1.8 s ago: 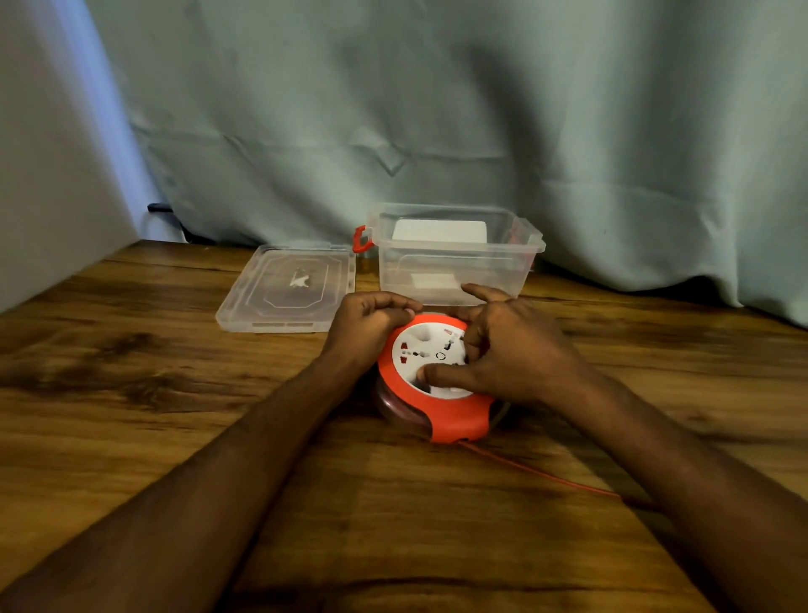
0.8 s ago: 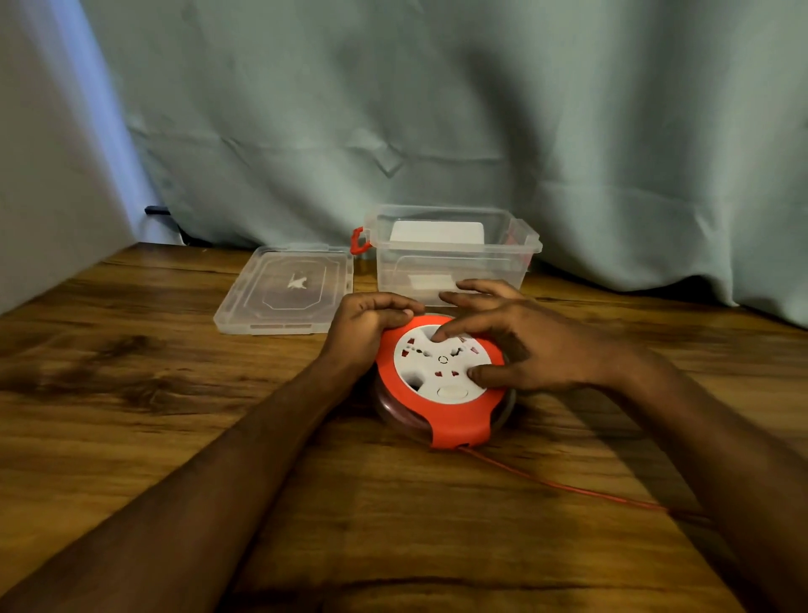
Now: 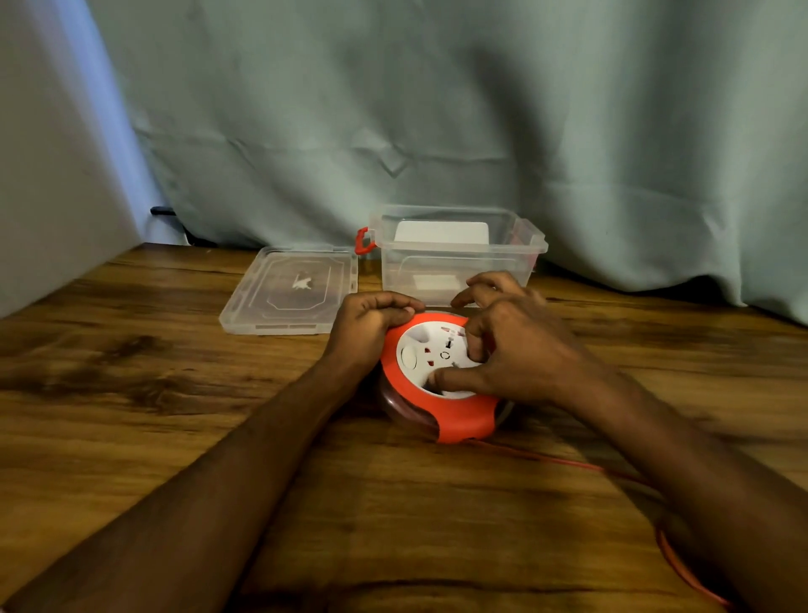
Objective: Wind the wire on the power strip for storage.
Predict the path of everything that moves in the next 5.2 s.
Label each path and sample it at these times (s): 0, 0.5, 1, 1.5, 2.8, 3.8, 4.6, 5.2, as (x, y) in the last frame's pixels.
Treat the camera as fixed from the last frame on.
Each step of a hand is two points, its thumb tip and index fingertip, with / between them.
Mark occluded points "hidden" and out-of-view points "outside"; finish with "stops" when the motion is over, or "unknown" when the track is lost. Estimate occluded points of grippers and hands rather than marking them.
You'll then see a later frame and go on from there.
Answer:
round orange and white power strip reel with cord: (446, 372) (448, 370) (450, 377) (447, 374) (450, 379) (432, 351) (430, 352) (454, 386)
left hand: (403, 313)/(422, 306) (403, 313)/(419, 299) (409, 316)/(426, 304) (407, 314)/(424, 305) (411, 317)/(430, 305) (391, 305)/(386, 286) (382, 306)/(388, 299) (432, 327)/(442, 319)
right hand: (431, 384)/(485, 371) (469, 367)/(432, 328) (462, 387)/(439, 337) (431, 386)/(487, 372) (440, 395)/(486, 371) (495, 315)/(486, 315) (496, 388)/(517, 405) (479, 388)/(434, 346)

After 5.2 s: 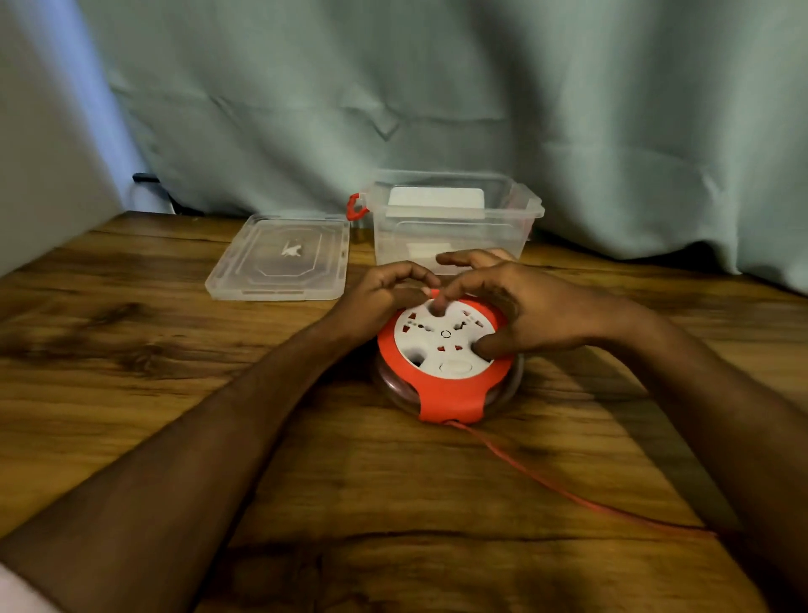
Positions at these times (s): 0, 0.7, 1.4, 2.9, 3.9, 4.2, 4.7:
left hand: (425, 292)/(435, 284) (421, 297)/(434, 284) (406, 273)/(427, 270) (411, 274)/(426, 273) (403, 281)/(421, 271) stops
right hand: (472, 351)/(427, 309) (446, 378)/(478, 344) (411, 338)/(427, 328) (435, 357)/(487, 325) (466, 326)/(447, 296) (469, 338)/(438, 285) (455, 351)/(446, 288)

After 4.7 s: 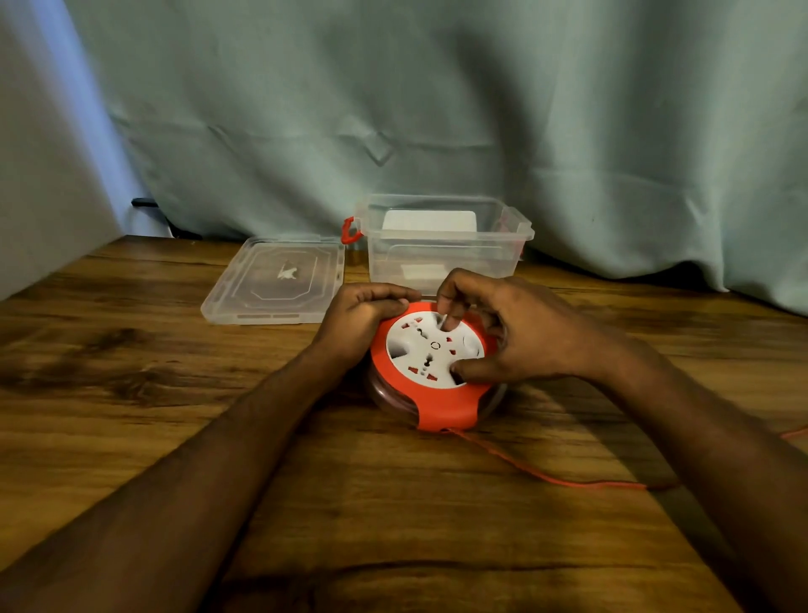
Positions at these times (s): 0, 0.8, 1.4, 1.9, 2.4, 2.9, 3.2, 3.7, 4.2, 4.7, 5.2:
right hand: (448, 375)/(439, 312) (453, 349)/(421, 292) (467, 358)/(421, 274) (455, 380)/(424, 296) (432, 375)/(468, 349) (407, 354)/(466, 358) (410, 345)/(460, 358) (465, 365)/(430, 289) (438, 377)/(476, 345) (424, 350)/(463, 346) (469, 361)/(427, 286)

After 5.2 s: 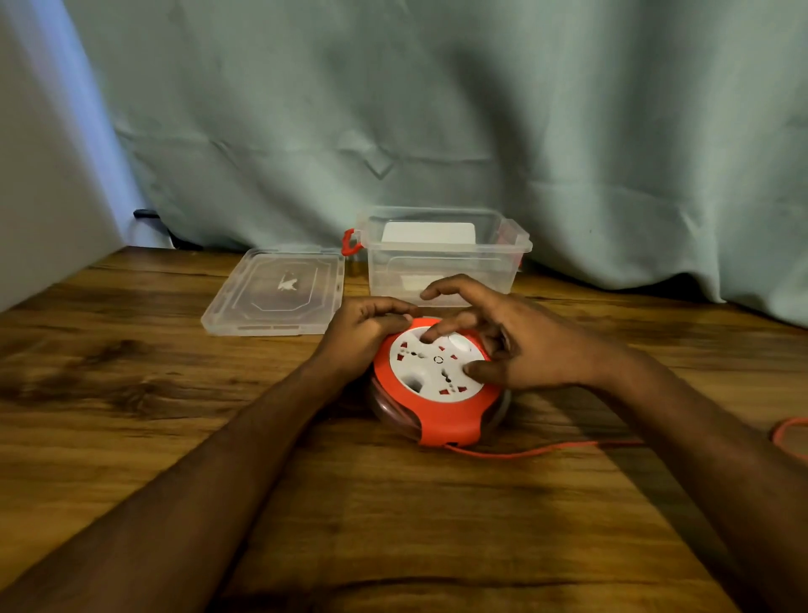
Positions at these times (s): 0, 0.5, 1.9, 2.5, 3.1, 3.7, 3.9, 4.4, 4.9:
right hand: (469, 373)/(426, 299) (471, 381)/(429, 292) (465, 374)/(415, 300) (459, 392)/(446, 312) (435, 395)/(474, 358) (447, 366)/(424, 330) (467, 375)/(413, 321) (459, 399)/(418, 280) (440, 405)/(429, 325)

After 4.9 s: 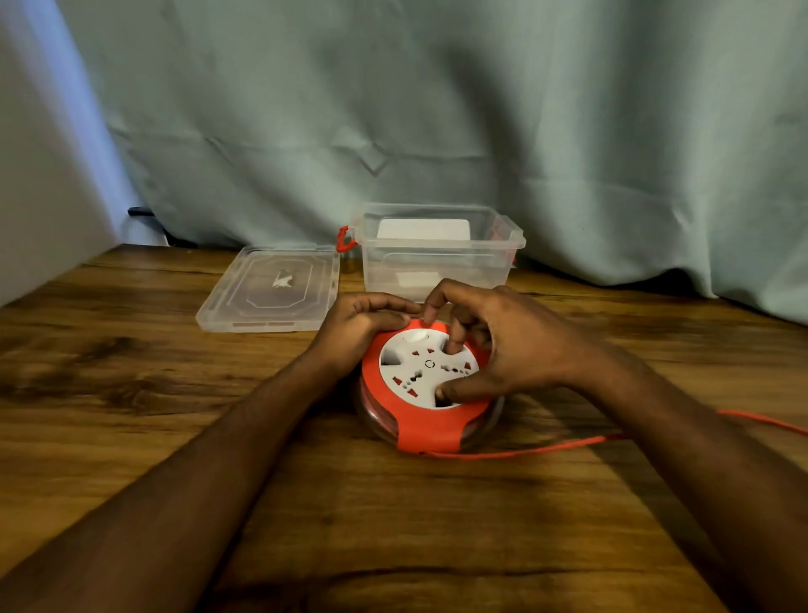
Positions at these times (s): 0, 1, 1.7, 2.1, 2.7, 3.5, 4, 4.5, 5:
right hand: (434, 399)/(422, 320) (398, 371)/(446, 361) (457, 378)/(411, 287) (455, 391)/(433, 298) (424, 393)/(460, 348) (461, 376)/(405, 298) (462, 379)/(418, 301) (447, 398)/(438, 315) (421, 395)/(462, 349)

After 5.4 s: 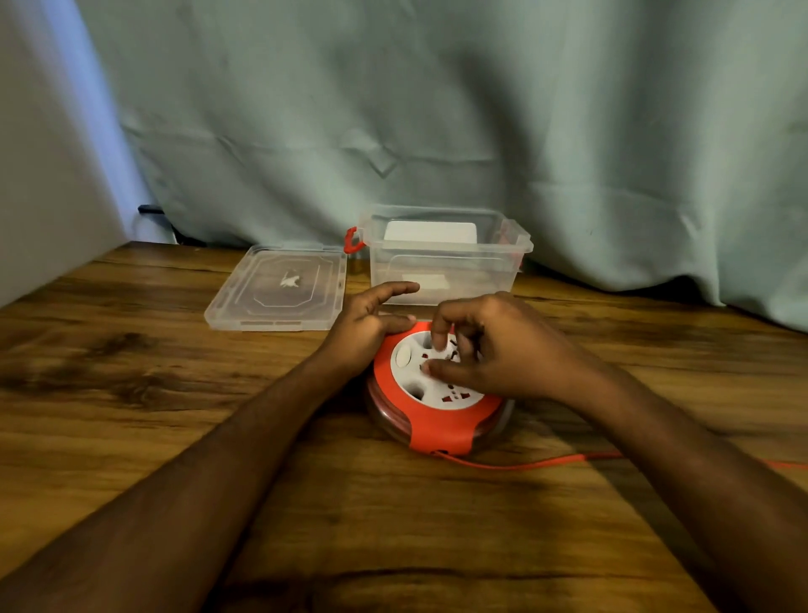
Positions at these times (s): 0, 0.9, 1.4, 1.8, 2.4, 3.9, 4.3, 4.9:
left hand: (406, 323)/(419, 288) (413, 323)/(411, 274) (408, 324)/(415, 282) (402, 315)/(420, 302) (417, 320)/(417, 328) (407, 312)/(410, 325) (404, 312)/(408, 320) (412, 317)/(416, 325)
right hand: (427, 370)/(440, 352) (464, 393)/(436, 306) (438, 402)/(467, 354) (425, 379)/(473, 353) (424, 400)/(452, 354) (423, 393)/(478, 359) (402, 374)/(479, 371) (462, 390)/(419, 318)

